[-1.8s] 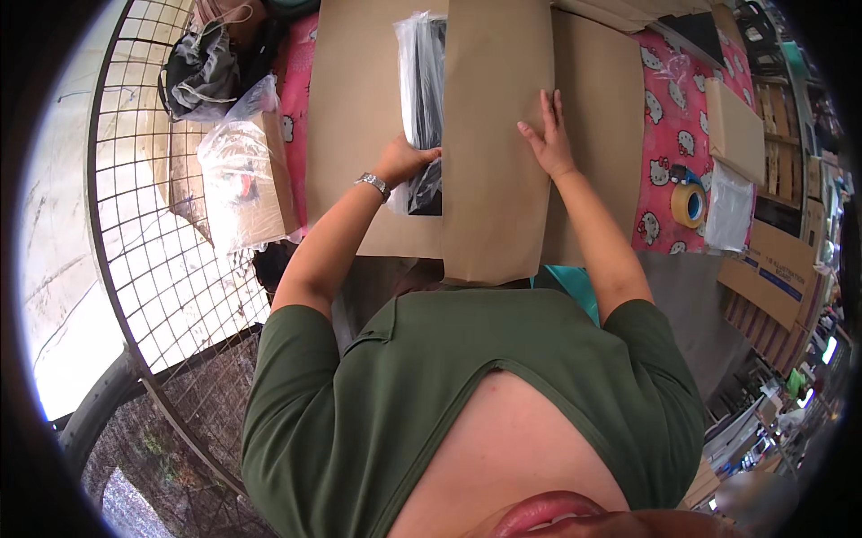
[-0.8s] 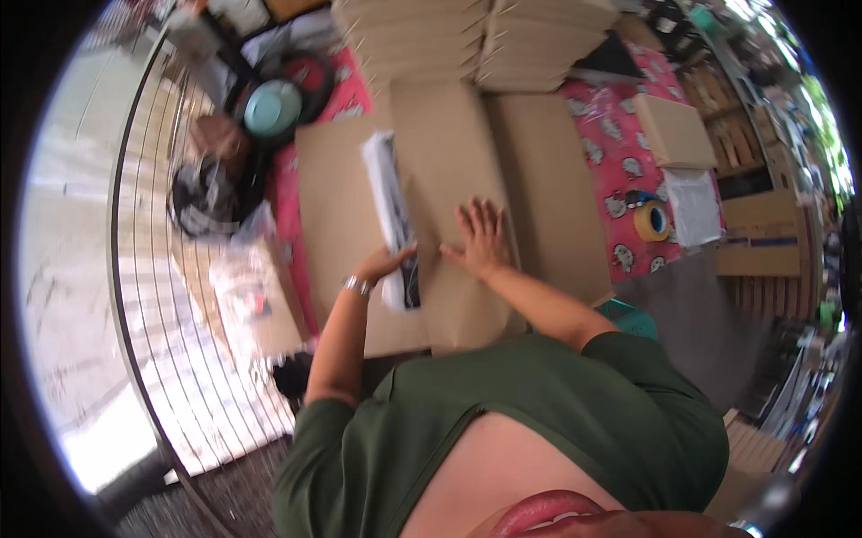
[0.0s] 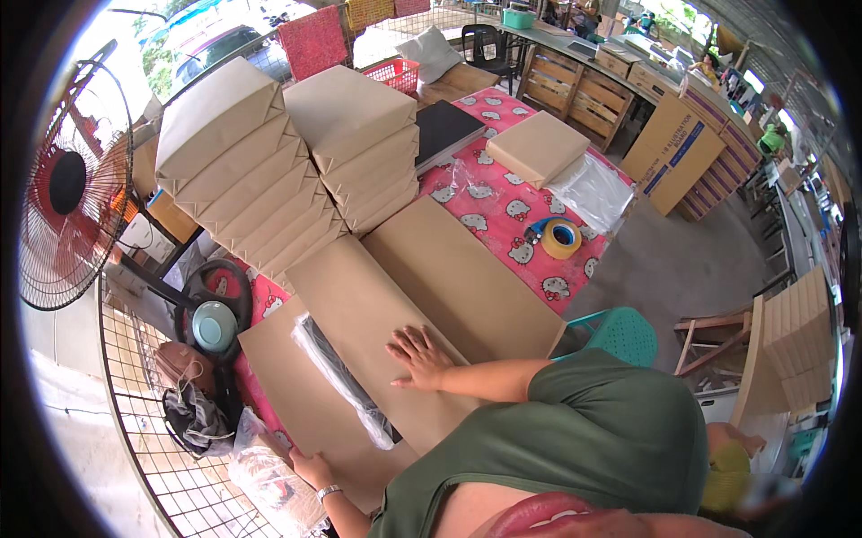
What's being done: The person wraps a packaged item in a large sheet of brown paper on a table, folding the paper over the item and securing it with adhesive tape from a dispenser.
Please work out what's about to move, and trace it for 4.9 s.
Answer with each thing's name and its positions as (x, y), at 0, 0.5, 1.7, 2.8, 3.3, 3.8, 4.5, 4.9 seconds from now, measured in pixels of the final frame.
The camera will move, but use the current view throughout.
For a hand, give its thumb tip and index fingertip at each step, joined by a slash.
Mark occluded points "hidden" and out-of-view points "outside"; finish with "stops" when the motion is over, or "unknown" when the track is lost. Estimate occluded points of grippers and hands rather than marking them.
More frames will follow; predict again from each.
brown wrapping paper sheet: (374, 343) (371, 344) (365, 351) (374, 351) (384, 349) (414, 326) (421, 333) (418, 335)
left hand: (315, 454)/(297, 447) (316, 447)/(307, 445) (372, 415)/(368, 419) (339, 375)/(329, 371) (340, 378)/(326, 373) (380, 364)/(351, 354) (387, 365)/(355, 357) (390, 363)/(356, 358)

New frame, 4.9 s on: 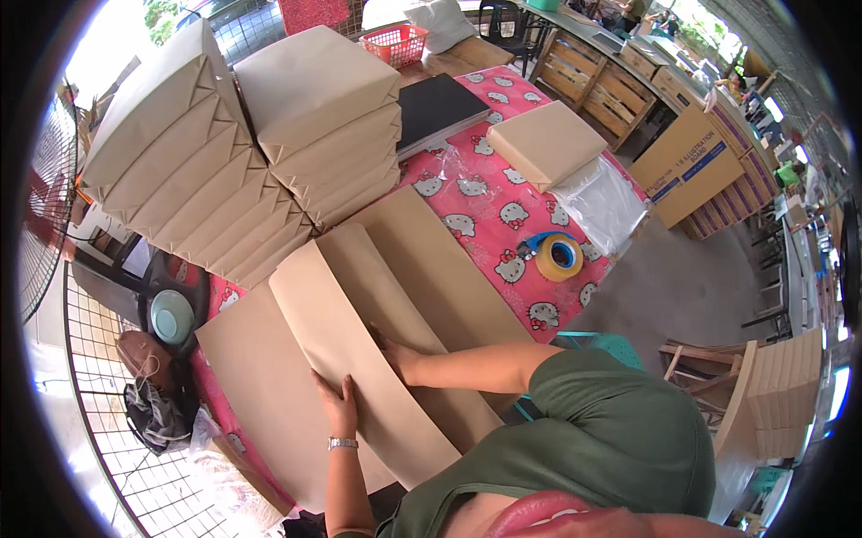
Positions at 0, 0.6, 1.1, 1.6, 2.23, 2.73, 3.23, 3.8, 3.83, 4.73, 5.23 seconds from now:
left hand: (348, 379)/(312, 370) (423, 378)/(381, 370) (421, 383)/(384, 375) (434, 381)/(390, 374) (325, 388)/(313, 377) (325, 375)/(318, 361) (332, 377)/(313, 364) (332, 378)/(310, 369) (332, 378)/(309, 369) (379, 371)/(333, 369) (397, 379)/(363, 368)
right hand: (369, 380)/(349, 347) (372, 336)/(363, 322) (429, 355)/(432, 342) (405, 357)/(402, 327) (401, 352)/(404, 311) (426, 309)/(424, 308) (412, 316)/(426, 302) (403, 341)/(408, 304) (401, 344)/(405, 305) (365, 357)/(346, 334) (464, 400)/(461, 385)

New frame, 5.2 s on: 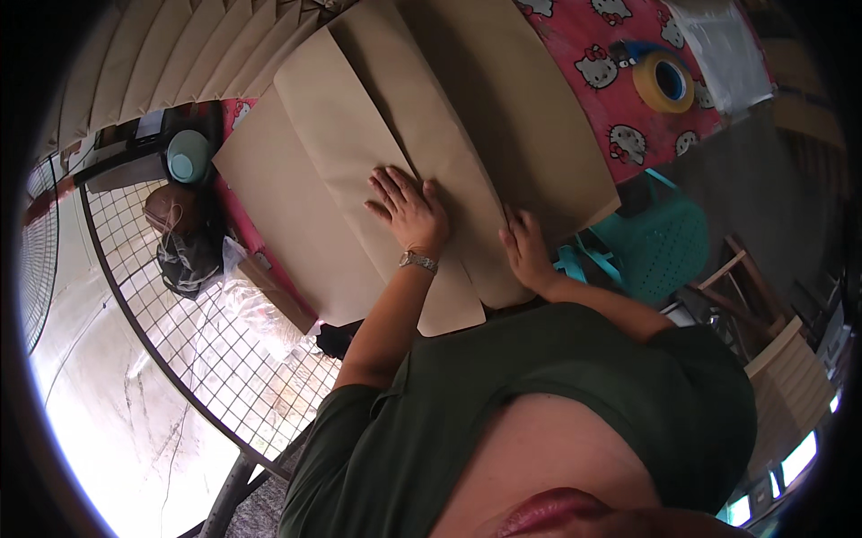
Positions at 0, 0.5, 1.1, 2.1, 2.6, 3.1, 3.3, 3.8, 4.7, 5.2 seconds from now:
blue tape dispenser with tape roll: (659, 77) (659, 77) (659, 77) (659, 77) (659, 77) (643, 87) (613, 70) (358, 117) (421, 231) (451, 261)
right hand: (503, 223)/(504, 202) (403, 62)/(408, 57) (459, 159)/(459, 107) (448, 203)/(405, 135) (576, 34)/(564, 6) (653, 95)/(678, 91) (638, 63)/(652, 54) (339, 90)/(345, 54) (411, 205)/(426, 170) (428, 221)/(449, 222)

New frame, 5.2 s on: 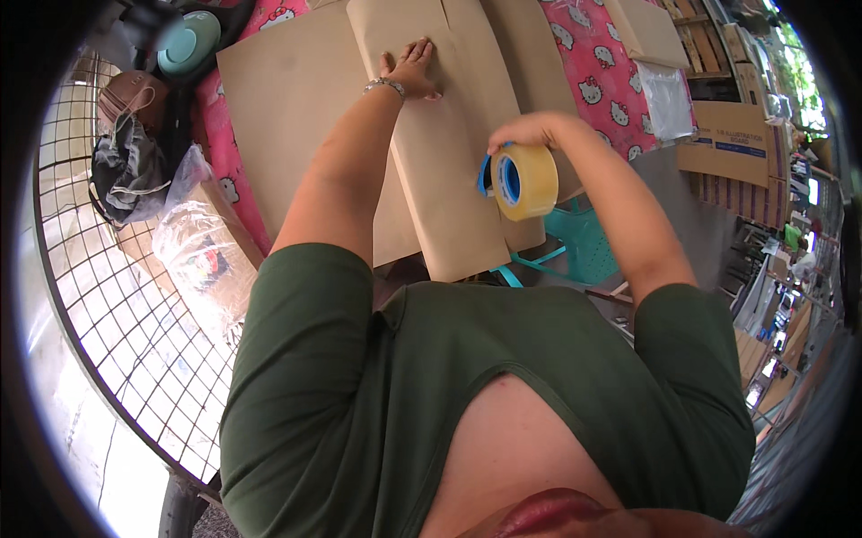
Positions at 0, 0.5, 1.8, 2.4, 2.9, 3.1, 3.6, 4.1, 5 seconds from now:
brown wrapping paper sheet: (444, 128) (439, 118) (441, 117) (436, 114) (442, 112) stops
blue tape dispenser with tape roll: (519, 179) (532, 164) (547, 157) (578, 153) stops
left hand: (436, 96)/(428, 44) (429, 103)/(421, 46) (417, 103)/(414, 47) (404, 163)/(378, 146) (409, 156)/(380, 141) stops
right hand: (488, 150)/(496, 159) (542, 168)/(522, 133) (544, 185)/(549, 157) (509, 146)/(523, 131) (493, 131)/(504, 132) stops

